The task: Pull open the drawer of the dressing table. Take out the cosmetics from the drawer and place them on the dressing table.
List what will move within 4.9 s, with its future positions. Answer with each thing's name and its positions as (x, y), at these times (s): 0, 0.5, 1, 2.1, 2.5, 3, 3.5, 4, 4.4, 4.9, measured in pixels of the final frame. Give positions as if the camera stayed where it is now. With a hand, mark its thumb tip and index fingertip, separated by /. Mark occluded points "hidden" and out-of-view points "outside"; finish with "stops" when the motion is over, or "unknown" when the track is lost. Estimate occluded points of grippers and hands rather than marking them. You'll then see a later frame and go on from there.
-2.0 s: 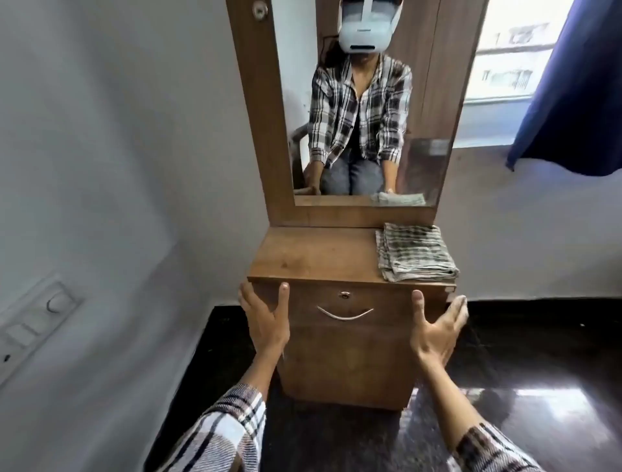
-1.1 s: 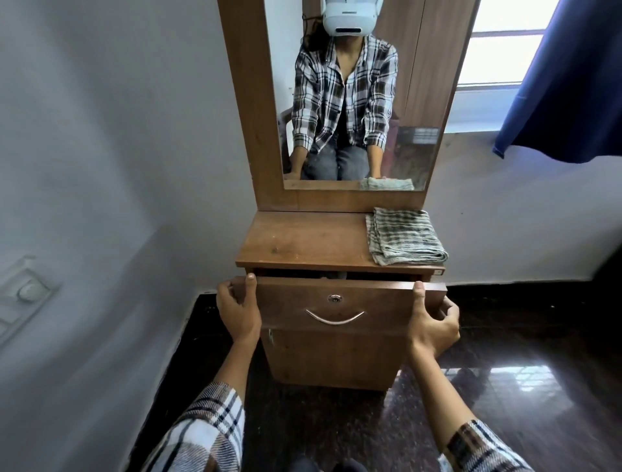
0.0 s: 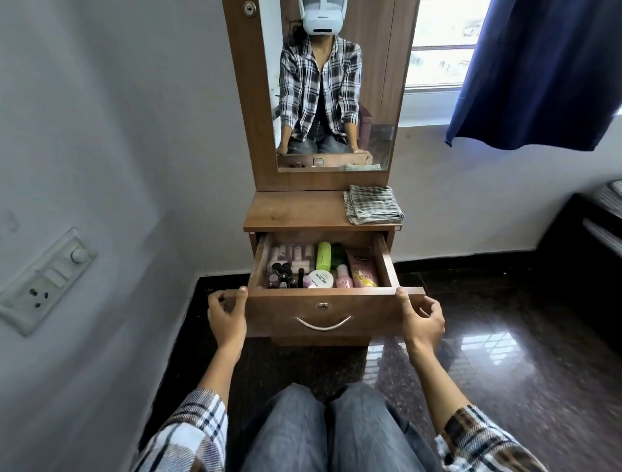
wooden drawer: (325, 290) (326, 302) (327, 304) (332, 312) stops
nail polish with wide black cap: (277, 270) (277, 270) (277, 270) (277, 270) (270, 283) (267, 273) (254, 189) (256, 178) stops
nail polish with wide black cap: (286, 270) (286, 270) (286, 270) (286, 270) (282, 286) (281, 276) (266, 189) (266, 178) stops
left hand: (243, 288)/(229, 291) (239, 308)/(224, 310) (237, 313)/(222, 315) (266, 262)/(273, 250) (265, 286)/(278, 271) (274, 277)/(282, 265) (259, 191)/(255, 181) (259, 179)/(256, 171) (260, 186)/(255, 174) (260, 186)/(251, 178)
right hand: (401, 287)/(415, 296) (408, 307)/(423, 316) (410, 314)/(425, 321) (305, 259)/(316, 220) (290, 292)/(281, 270) (285, 286)/(282, 277) (266, 195)/(270, 182) (267, 182)/(272, 169) (267, 187)/(273, 176) (265, 187)/(271, 182)

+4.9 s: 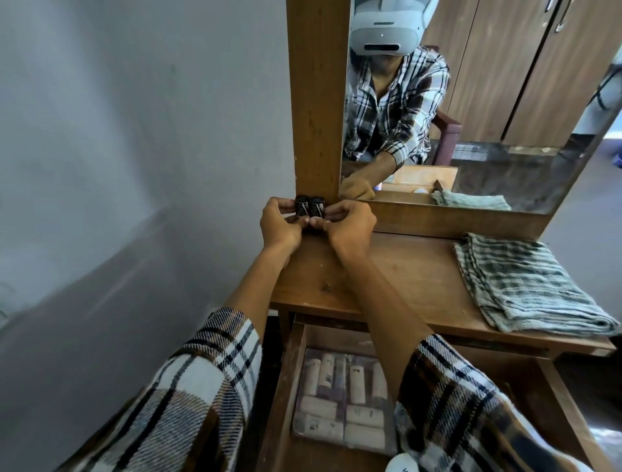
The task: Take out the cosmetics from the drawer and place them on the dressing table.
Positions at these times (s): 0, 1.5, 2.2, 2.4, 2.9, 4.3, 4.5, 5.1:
orange nail polish with black cap: hidden outside outside (323, 398) (294, 244) (297, 232) stops
green nail polish with black cap: hidden outside outside (352, 419) (309, 237) (311, 230) stops
left hand: (304, 217)/(291, 203) outside outside/(355, 443) (329, 369)/(330, 334) (292, 220)/(293, 208) (289, 227)/(269, 219) (307, 264)/(297, 266) outside
right hand: (313, 220)/(325, 211) outside outside (354, 375)/(360, 355) (312, 226)/(312, 206) (333, 229)/(336, 215) (356, 271)/(357, 254) outside

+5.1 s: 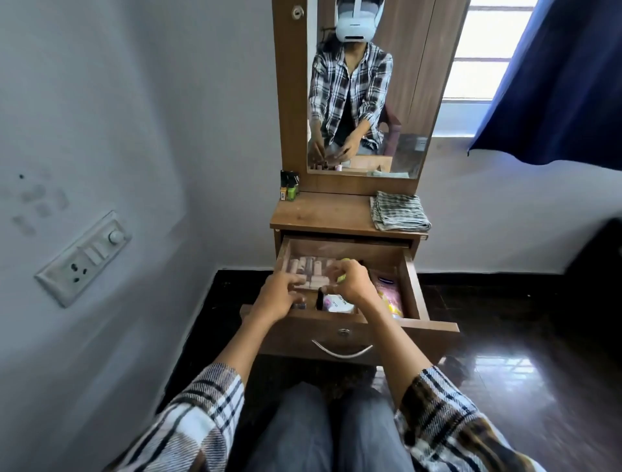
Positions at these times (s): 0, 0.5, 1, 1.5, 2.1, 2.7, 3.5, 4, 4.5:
dark blue nail polish with gray cap: hidden hidden hidden (303, 311) (306, 271) (283, 202) (283, 189) stops
dark nail polish with white cap: hidden hidden hidden (328, 317) (333, 272) (291, 197) (292, 192) stops
left hand: (300, 297)/(304, 281) (312, 302)/(317, 289) (305, 310)/(319, 300) (308, 310)/(317, 294) (310, 257)/(314, 241) (282, 187)/(279, 177) (284, 200)/(281, 190) (279, 197)/(265, 188) (308, 289)/(300, 270)
right hand: (329, 290)/(329, 279) (331, 308)/(331, 303) (329, 315)/(326, 306) (329, 308)/(332, 306) (332, 254)/(328, 252) (295, 184)/(289, 178) (295, 197)/(287, 179) (304, 199)/(301, 170) (330, 278)/(326, 257)

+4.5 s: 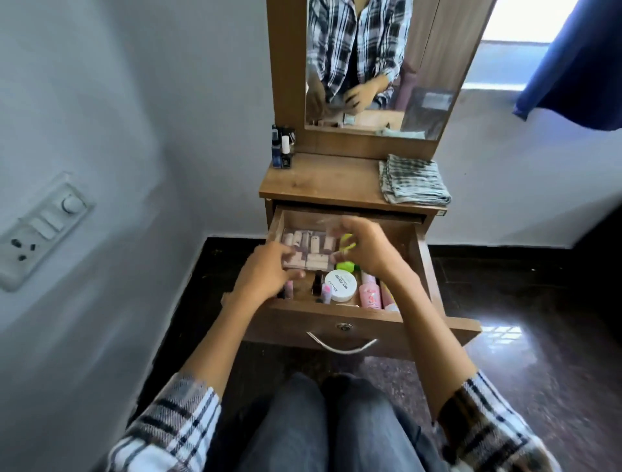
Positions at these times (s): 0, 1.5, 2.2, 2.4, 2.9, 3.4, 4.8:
red bottle with pink cap: (289, 289) (276, 166) (274, 152) stops
blue bottle with lilac cap: (327, 293) (285, 165) (285, 153) (283, 154) stops
left hand: (304, 274)/(295, 250) (273, 154)/(268, 146) (274, 156)/(272, 144) (275, 159)/(272, 148) (273, 158)/(271, 152) (280, 163)/(267, 153) (281, 282)/(284, 273)
right hand: (331, 262)/(327, 237) (286, 156)/(287, 138) (289, 166)/(286, 137) (286, 168)/(283, 138) (284, 167)/(281, 136) (291, 173)/(296, 133) (318, 280)/(312, 267)

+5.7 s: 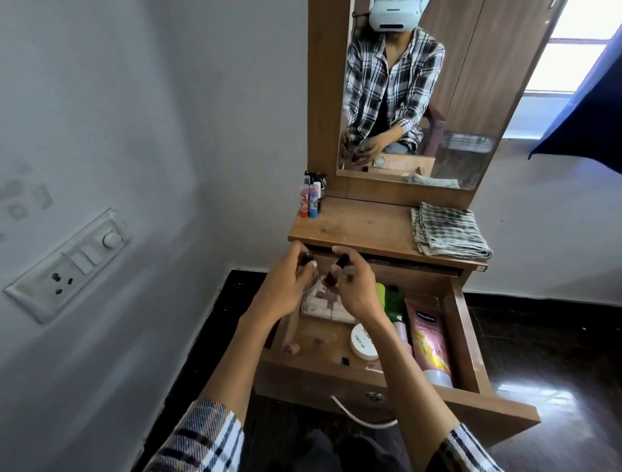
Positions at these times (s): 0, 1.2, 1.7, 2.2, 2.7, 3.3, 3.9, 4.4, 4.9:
beige nail polish with black cap: (307, 265) (301, 199) stops
maroon nail polish with black cap: (336, 272) (312, 208) stops
yellow bottle with pink cap: (293, 348) (293, 348) (293, 348) hidden hidden hidden (307, 265) (300, 209) (300, 210)
brown nail polish with square black cap: (345, 361) (345, 361) (345, 361) hidden hidden (322, 337) (320, 267) (320, 210) (313, 212)
left hand: (316, 257)/(314, 252) (300, 203)/(296, 196) (300, 213)/(286, 200) (303, 335)/(295, 303) (295, 339)/(292, 308) (299, 335)/(291, 301) (307, 258)/(303, 259) (310, 212)/(301, 204) (312, 214)/(300, 204)
right hand: (337, 267)/(333, 249) (317, 210)/(314, 197) (337, 221)/(339, 206) (362, 350)/(336, 328) (355, 346)/(329, 351) (327, 349)/(320, 341) (325, 275)/(316, 268) (319, 216)/(320, 212) (317, 219)/(316, 214)

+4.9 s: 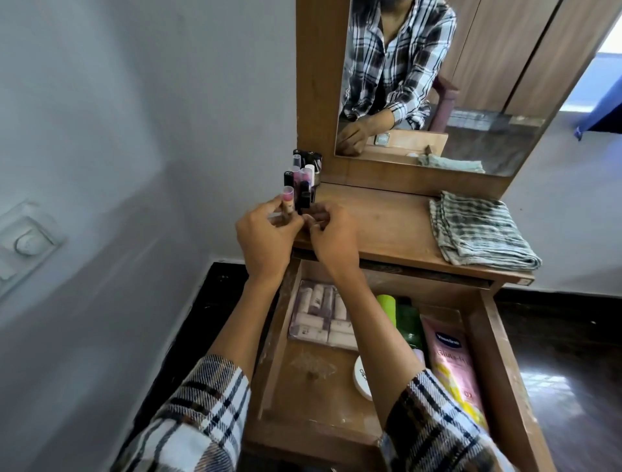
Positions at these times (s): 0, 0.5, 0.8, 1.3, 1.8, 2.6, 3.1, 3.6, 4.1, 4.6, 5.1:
clear box of pale pink tubes: (326, 315) (326, 315) (326, 315) (326, 315) (326, 315) (329, 313) (327, 308) (338, 306) (367, 256) (364, 229) (359, 215)
left hand: (303, 209)/(287, 195) (306, 217)/(293, 207) (306, 215)/(285, 208) (330, 316)/(320, 287) (327, 345)/(316, 335) (318, 320)/(329, 313) (332, 313)/(333, 328) (345, 317)/(348, 322) (355, 255)/(349, 257) (375, 249)/(358, 223) (346, 229)/(350, 219)
right hand: (310, 216)/(308, 208) (302, 218)/(306, 216) (308, 216)/(316, 210) (414, 281)/(426, 270) (395, 369)/(408, 355) (367, 323)/(367, 309) (356, 303)/(359, 294) (374, 299)/(376, 283) (375, 323)/(396, 269) (360, 251)/(401, 232) (368, 237)/(388, 220)

